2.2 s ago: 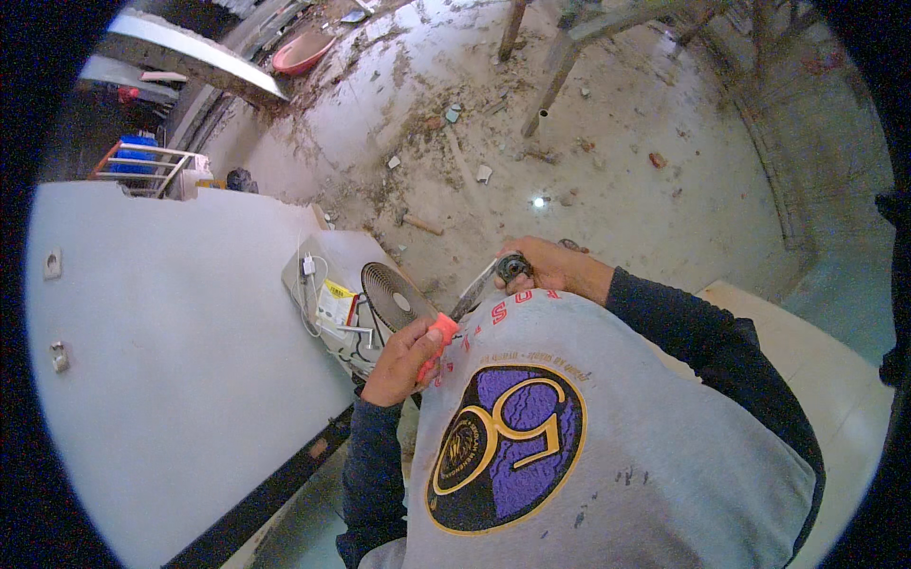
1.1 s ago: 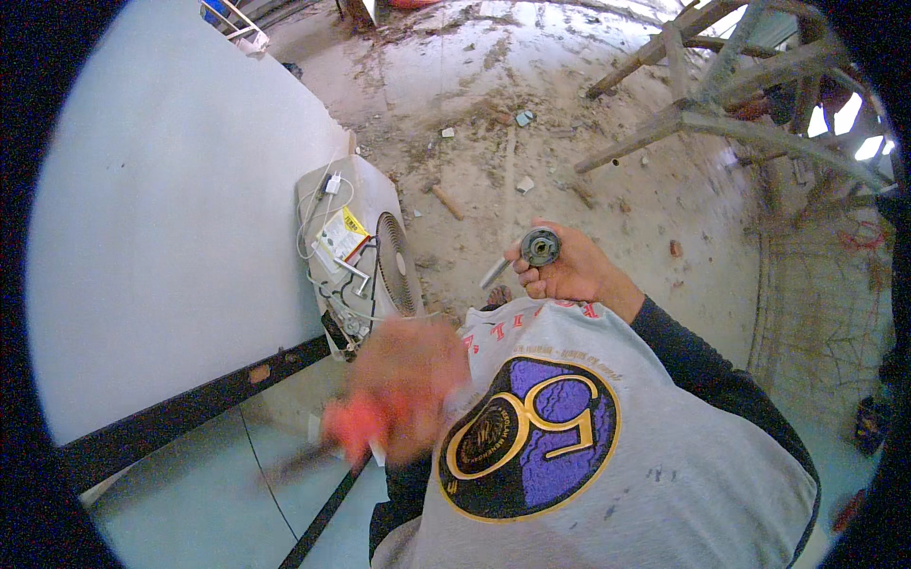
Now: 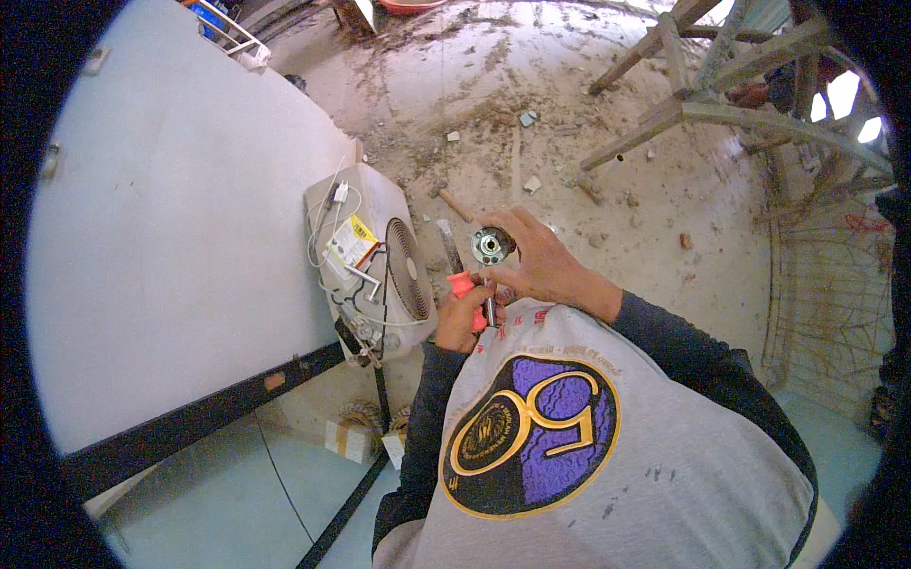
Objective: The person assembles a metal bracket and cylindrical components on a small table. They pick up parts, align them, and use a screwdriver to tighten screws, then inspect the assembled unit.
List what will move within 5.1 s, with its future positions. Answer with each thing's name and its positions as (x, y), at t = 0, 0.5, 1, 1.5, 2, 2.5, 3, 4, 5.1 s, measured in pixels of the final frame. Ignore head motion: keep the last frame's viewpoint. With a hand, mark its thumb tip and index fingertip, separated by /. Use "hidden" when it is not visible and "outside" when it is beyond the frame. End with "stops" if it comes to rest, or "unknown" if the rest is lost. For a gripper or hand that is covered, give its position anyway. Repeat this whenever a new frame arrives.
orange-handled chisel: (458, 277) (469, 282) (457, 281) (424, 301) (377, 365) (394, 416) (385, 452) (321, 394) (321, 391)
silver lever door handle: (490, 262) (492, 275) (477, 264) (442, 272) (371, 335) (386, 395) (386, 428) (321, 368) (320, 365)
silver lever door handle: (367, 279) (367, 279) (367, 279) (367, 279) (367, 279) (365, 278) (368, 279) (302, 310) (291, 324)
left hand: (488, 284)/(493, 281) (495, 292)/(499, 291) (484, 289)/(487, 286) (450, 298)/(456, 295) (386, 349)/(388, 340) (395, 401)/(400, 387) (397, 442)/(392, 429) (335, 387)/(333, 364) (337, 383)/(335, 364)
right hand: (487, 270)/(482, 212) (516, 274)/(476, 249) (487, 273)/(468, 236) (448, 251)/(435, 228) (404, 259)/(409, 258) (392, 299)/(377, 293) (385, 304)/(372, 292) (315, 334)/(300, 299) (309, 346)/(288, 314)

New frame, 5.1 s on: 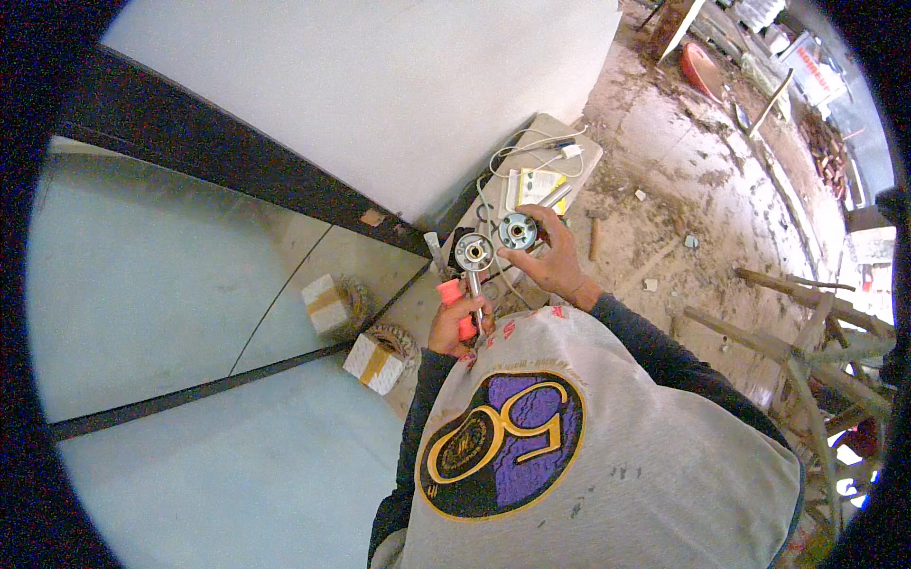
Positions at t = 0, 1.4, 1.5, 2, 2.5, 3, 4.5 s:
orange-handled chisel: (448, 287) (446, 274) (446, 275) (445, 274) (442, 275) (437, 269) (442, 275)
silver lever door handle: (474, 267) (470, 258) (470, 258) (468, 257) (465, 257) (460, 252) (456, 259)
silver lever door handle: (525, 225) (516, 212) (516, 213) (511, 219) (508, 224) (502, 238) (502, 277)
left hand: (480, 300)/(484, 279) (477, 286)/(478, 277) (477, 287)/(478, 279) (474, 285)/(478, 273) (473, 284)/(479, 265) (473, 276)/(472, 260) (476, 283)/(477, 274)
right hand: (505, 253)/(520, 209) (496, 244)/(509, 198) (496, 244)/(509, 198) (495, 248)/(510, 204) (494, 251)/(510, 207) (489, 269)/(505, 223) (532, 270)/(550, 283)

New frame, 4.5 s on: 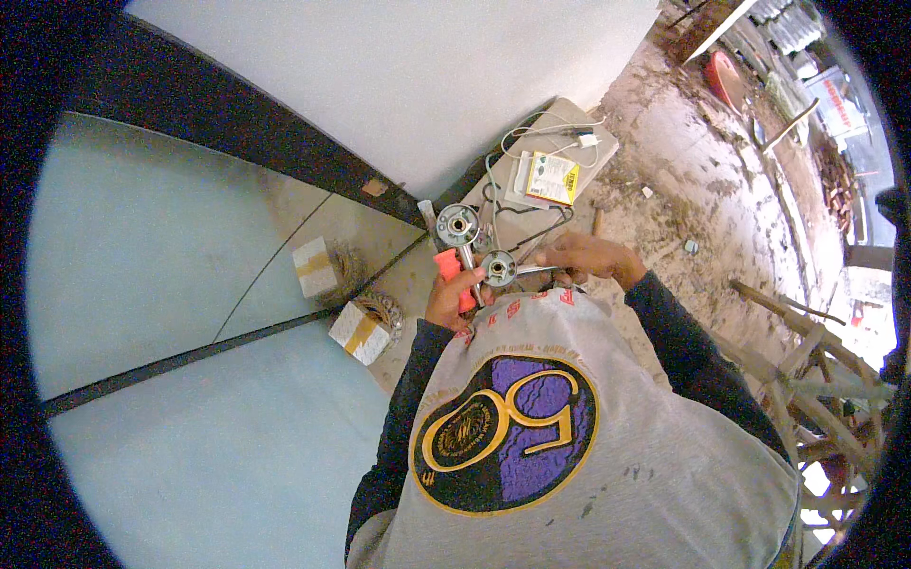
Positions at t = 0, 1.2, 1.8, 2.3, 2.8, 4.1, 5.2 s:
orange-handled chisel: (444, 257) (431, 251) (430, 249) (430, 239) (434, 235) (434, 242) (429, 245)
silver lever door handle: (461, 242) (446, 214) (440, 218) (434, 206) (441, 204) (439, 208) (443, 212)
silver lever door handle: (510, 269) (493, 243) (494, 241) (493, 228) (500, 233) stops
left hand: (479, 269)/(481, 259) (477, 258)/(461, 237) (459, 246)/(456, 241) (465, 236)/(461, 231) (470, 235)/(464, 229) (472, 240)/(467, 232) (465, 251)/(463, 236)
right hand: (540, 264)/(556, 278) (529, 262)/(528, 273) (524, 242)/(518, 270) (516, 231)/(517, 256) (517, 232)/(520, 263) (523, 231)/(537, 261) (520, 245)/(529, 268)

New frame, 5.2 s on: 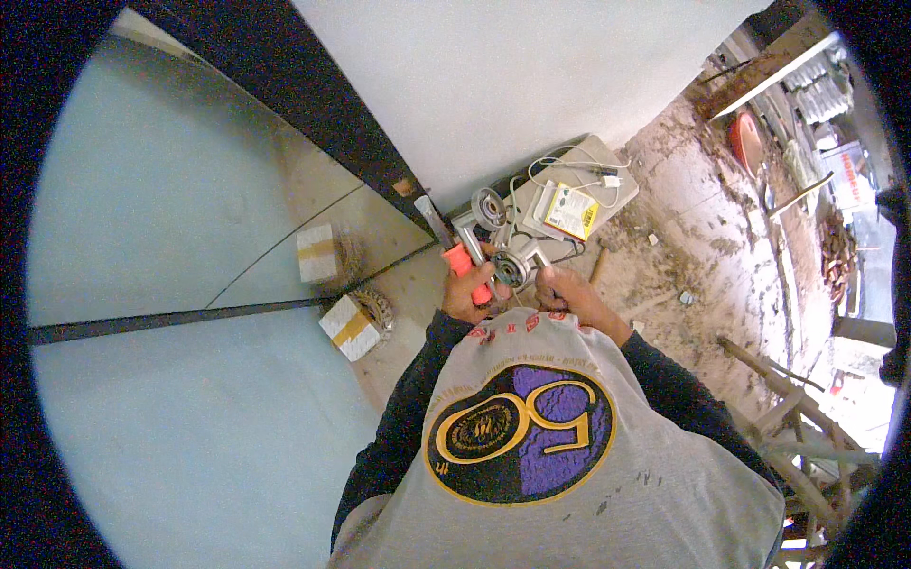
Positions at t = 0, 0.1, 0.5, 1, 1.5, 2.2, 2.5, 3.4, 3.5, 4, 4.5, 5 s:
orange-handled chisel: (454, 253) (453, 253) (467, 262) (471, 264) (472, 267) (474, 270) (475, 272) (480, 273) stops
silver lever door handle: (474, 223) (472, 223) (490, 249) (494, 253) (496, 256) (500, 261) (502, 263) (507, 266) stops
silver lever door handle: (525, 260) (534, 257) (566, 180) (531, 192) (549, 194) (561, 214) (561, 217) (566, 223) (562, 221) (554, 225) (559, 223) (564, 224)
left hand: (488, 265)/(488, 251) (485, 265)/(494, 251) (477, 290)/(505, 281) (478, 294)/(507, 287) (479, 296)/(510, 289) (483, 301)/(508, 290) (483, 301)/(510, 294) (492, 302)/(505, 311) (494, 300)/(504, 308) (505, 300)/(515, 295) stops
right hand: (542, 269)/(545, 293) (546, 270)/(549, 291) (559, 201)/(539, 218) (516, 221)/(502, 225) (524, 241)/(514, 216) (518, 278)/(508, 227) (517, 282)/(508, 229) (512, 284)/(509, 229) (509, 285)/(507, 231) (510, 284)/(514, 229) (506, 278)/(520, 232) (501, 278)/(530, 231)

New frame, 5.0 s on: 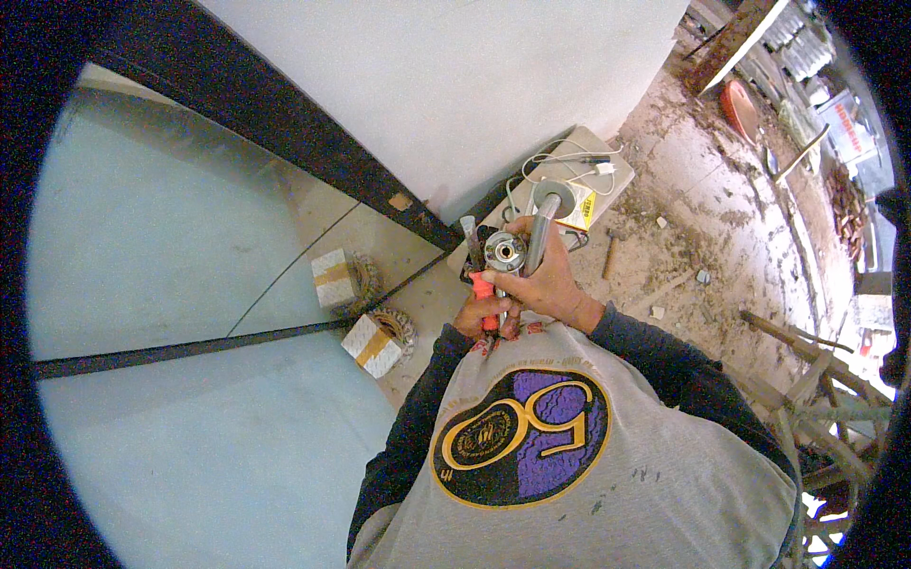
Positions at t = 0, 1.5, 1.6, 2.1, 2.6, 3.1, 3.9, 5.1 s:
orange-handled chisel: (480, 277) (478, 278) (477, 279) (453, 289) (479, 289) (495, 288) (469, 353) (550, 189)
silver lever door handle: (503, 263) (500, 264) (499, 263) (470, 272) (494, 276) (507, 261) (515, 234) (524, 241)
silver lever door handle: (547, 215) (539, 215) (541, 217) (540, 241) (513, 266) (523, 262) (522, 242) (526, 251)
left hand: (505, 303)/(516, 293) (497, 306)/(510, 301) (497, 305)/(509, 298) (483, 301)/(488, 291) (505, 304)/(508, 294) (517, 302)/(515, 291) (491, 360)/(484, 363) (541, 200)/(537, 188)
right hand: (491, 277)/(515, 227) (490, 282)/(509, 230) (496, 274)/(511, 225) (529, 263)/(532, 265) (505, 290)/(498, 294) (510, 285)/(506, 286) (518, 255)/(521, 250) (513, 265)/(525, 254)

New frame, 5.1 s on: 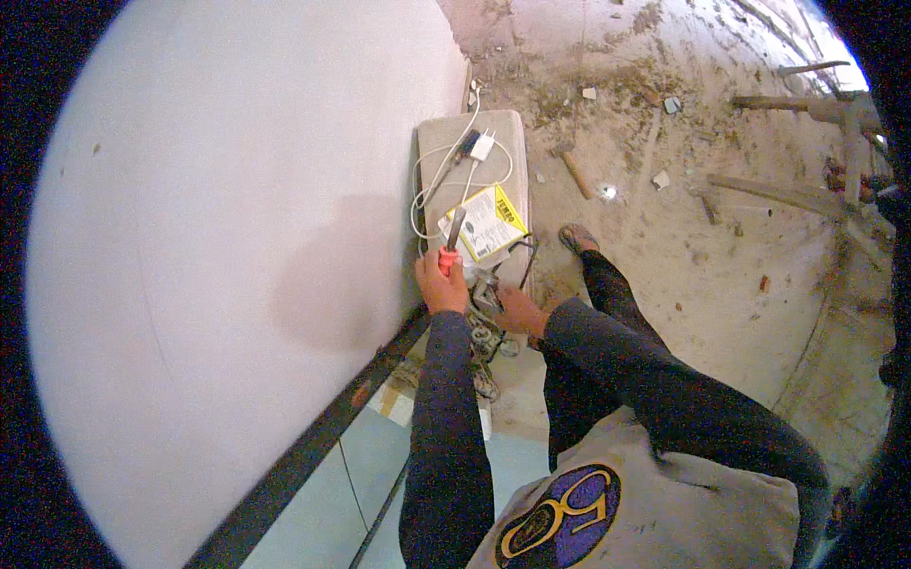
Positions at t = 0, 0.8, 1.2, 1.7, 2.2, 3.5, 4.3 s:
orange-handled chisel: (450, 252) (454, 178) stops
black mortise lock body: (478, 356) (478, 356) (478, 356) (478, 356) (456, 333) (464, 348) (470, 424)
left hand: (456, 257)/(442, 250) (456, 194)/(445, 184) (451, 217)/(437, 202) (485, 358)/(446, 349) (485, 330)/(453, 322) (469, 339)/(468, 324) (478, 417)/(476, 394)
right hand: (494, 318)/(496, 295) (501, 325)/(500, 300) (497, 319)/(503, 296) (505, 311)/(515, 288) (494, 336)/(507, 324) (479, 336)/(485, 332) (493, 419)/(492, 396)

